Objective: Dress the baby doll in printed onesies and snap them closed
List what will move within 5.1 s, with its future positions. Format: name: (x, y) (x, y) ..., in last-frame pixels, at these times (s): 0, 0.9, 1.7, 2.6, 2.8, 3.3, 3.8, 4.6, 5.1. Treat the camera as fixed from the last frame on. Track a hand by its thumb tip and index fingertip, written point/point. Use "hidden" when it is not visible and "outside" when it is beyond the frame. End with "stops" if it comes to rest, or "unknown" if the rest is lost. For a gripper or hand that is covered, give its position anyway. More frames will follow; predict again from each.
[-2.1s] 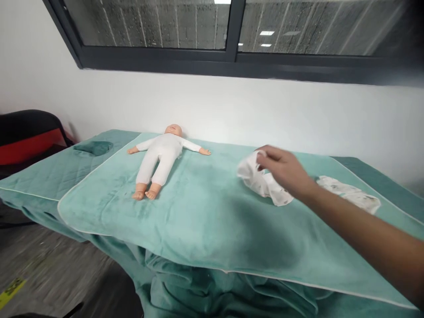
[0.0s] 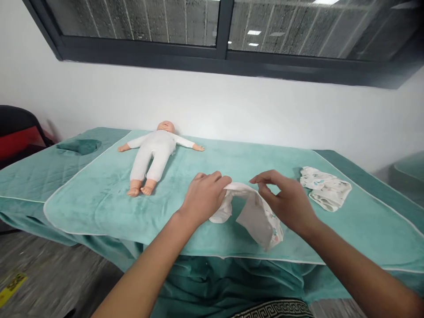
white printed baby shirt: (252, 210) (233, 173) (222, 190) (220, 179) (220, 176) (220, 176) (221, 177) (220, 179) (224, 193)
left hand: (222, 188)/(227, 186) (179, 155)/(187, 151) (209, 172)/(210, 170) (215, 165)/(211, 161) (218, 176)/(214, 170) (186, 173)/(184, 168) (181, 168)/(173, 162) (182, 171)/(182, 166) (153, 162)/(140, 155)
right hand: (259, 185)/(255, 185) (281, 162)/(270, 159) (231, 171)/(233, 168) (225, 165)/(226, 160) (225, 176)/(226, 166) (232, 196)/(232, 181) (252, 188)/(250, 179) (272, 166)/(274, 160) (181, 137)/(185, 138)

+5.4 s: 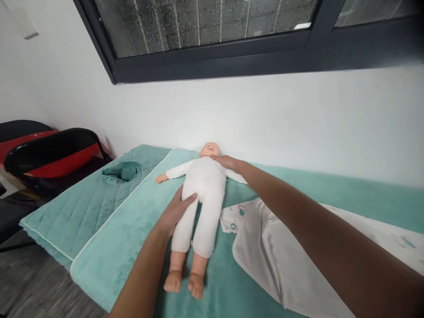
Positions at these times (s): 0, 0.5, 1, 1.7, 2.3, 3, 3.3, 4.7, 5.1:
white printed baby shirt: (295, 261) (295, 261) (295, 261) (276, 241) (270, 239) (269, 242) (269, 238) (244, 220) (288, 224)
baby doll: (204, 188) (274, 205) (382, 271) (384, 273) (381, 266) (381, 267) (369, 260) (369, 274) (369, 274)
right hand: (209, 156)/(214, 162) (271, 152)/(265, 158) (363, 201)/(352, 188) (278, 209)/(280, 204) (280, 218)/(284, 213) (282, 217)/(279, 209) (391, 218)/(380, 218) (371, 238)/(358, 217) (373, 238)/(359, 218)

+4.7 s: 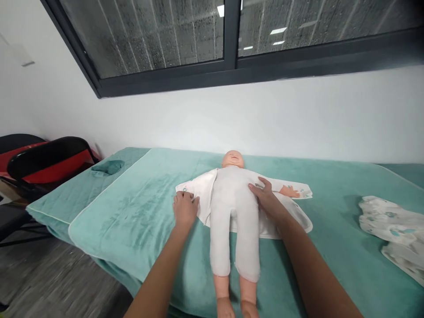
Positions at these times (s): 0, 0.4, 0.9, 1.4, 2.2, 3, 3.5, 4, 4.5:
white printed baby shirt: (205, 199) (228, 194) (228, 195) (225, 193) (272, 207) (265, 210) (274, 203) (241, 195) (236, 193)
baby doll: (234, 199) (234, 199) (234, 199) (234, 199) (234, 199) (232, 191) (231, 187) (231, 193) (231, 193)
left hand: (196, 199)/(193, 199) (231, 190)/(230, 192) (219, 218)/(220, 208) (214, 220)/(211, 235) (259, 192)/(262, 188) (261, 177)/(269, 178) (266, 178)/(265, 170) (239, 165)/(243, 168) (214, 180)/(214, 182)
right hand: (249, 184)/(258, 178) (250, 185)/(258, 179) (254, 182)/(254, 181) (233, 173)/(231, 171) (297, 185)/(297, 188) (276, 181)/(277, 185) (287, 170)/(277, 172) (252, 197)/(242, 179) (258, 182)/(262, 197)

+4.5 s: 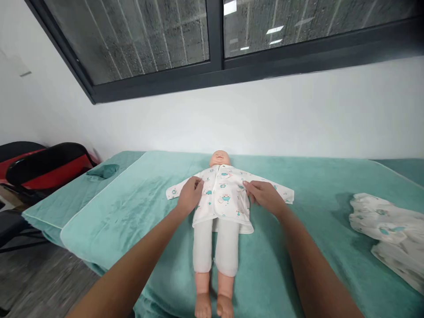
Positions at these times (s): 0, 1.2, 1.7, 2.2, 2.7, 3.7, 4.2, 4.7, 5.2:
white printed baby shirt: (222, 194) (224, 183) (224, 184) (223, 180) (242, 184) (240, 176) stops
white printed baby pants: (392, 233) (392, 233) (392, 233) (392, 233) (392, 233) (398, 235) (238, 212) (193, 263) (104, 307)
left hand: (202, 182)/(203, 184) (200, 184)/(202, 183) (194, 185)/(195, 182) (209, 209)/(210, 194) (185, 195)/(183, 188) (211, 247)/(211, 225) (234, 264)/(241, 252) (192, 240)/(198, 208) (149, 205)/(153, 190)
right hand: (245, 183)/(250, 198) (248, 197)/(251, 194) (251, 221)/(250, 211) (231, 215)/(234, 200) (253, 206)/(262, 194) (369, 227)/(364, 225) (309, 179)/(297, 169) (244, 206)/(233, 197) (169, 222)/(171, 186)

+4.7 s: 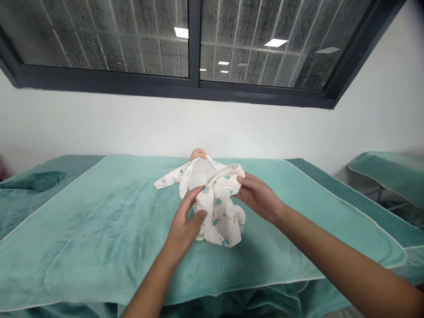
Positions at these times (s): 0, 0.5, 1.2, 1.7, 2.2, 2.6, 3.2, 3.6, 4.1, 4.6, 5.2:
white printed baby pants: (221, 208) (215, 195) (201, 231) (203, 243) (203, 247) (206, 247) (224, 246) (220, 222) (220, 217) (217, 206) (213, 202)
left hand: (206, 208)/(203, 189) (198, 170)/(189, 166) (187, 174)/(187, 176) (208, 210)/(210, 205) (206, 216)/(211, 214) (207, 221)/(209, 213) (235, 227)/(236, 220) (231, 196)/(226, 192) (222, 190)/(218, 186) (218, 184)/(215, 181) (209, 184)/(205, 187)
right hand: (239, 176)/(229, 175) (211, 180)/(206, 160) (196, 189)/(194, 194) (217, 181)/(208, 187) (210, 200)/(202, 207) (221, 230)/(212, 226) (235, 216)/(228, 214) (233, 196)/(229, 193) (235, 190)/(230, 187) (227, 182)/(226, 180) (211, 184)/(210, 181)

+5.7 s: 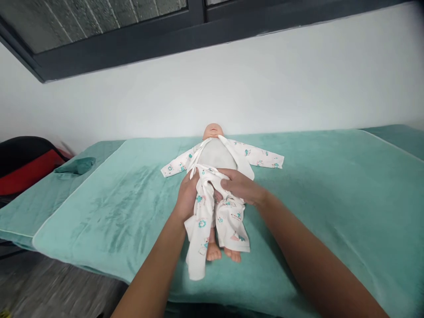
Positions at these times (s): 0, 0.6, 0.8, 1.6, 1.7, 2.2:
white printed baby pants: (214, 212) (218, 213) (213, 219) (222, 250) (219, 252) (221, 255)
left hand: (206, 169)/(208, 171) (213, 190)/(213, 185) (207, 179)/(207, 179) (200, 253)/(200, 248) (199, 261)/(198, 255) (195, 261)/(196, 259)
right hand: (211, 192)/(207, 189) (214, 180)/(209, 178) (212, 215)/(204, 200) (212, 221)/(219, 221) (213, 225)/(220, 224) (213, 233)/(218, 229)

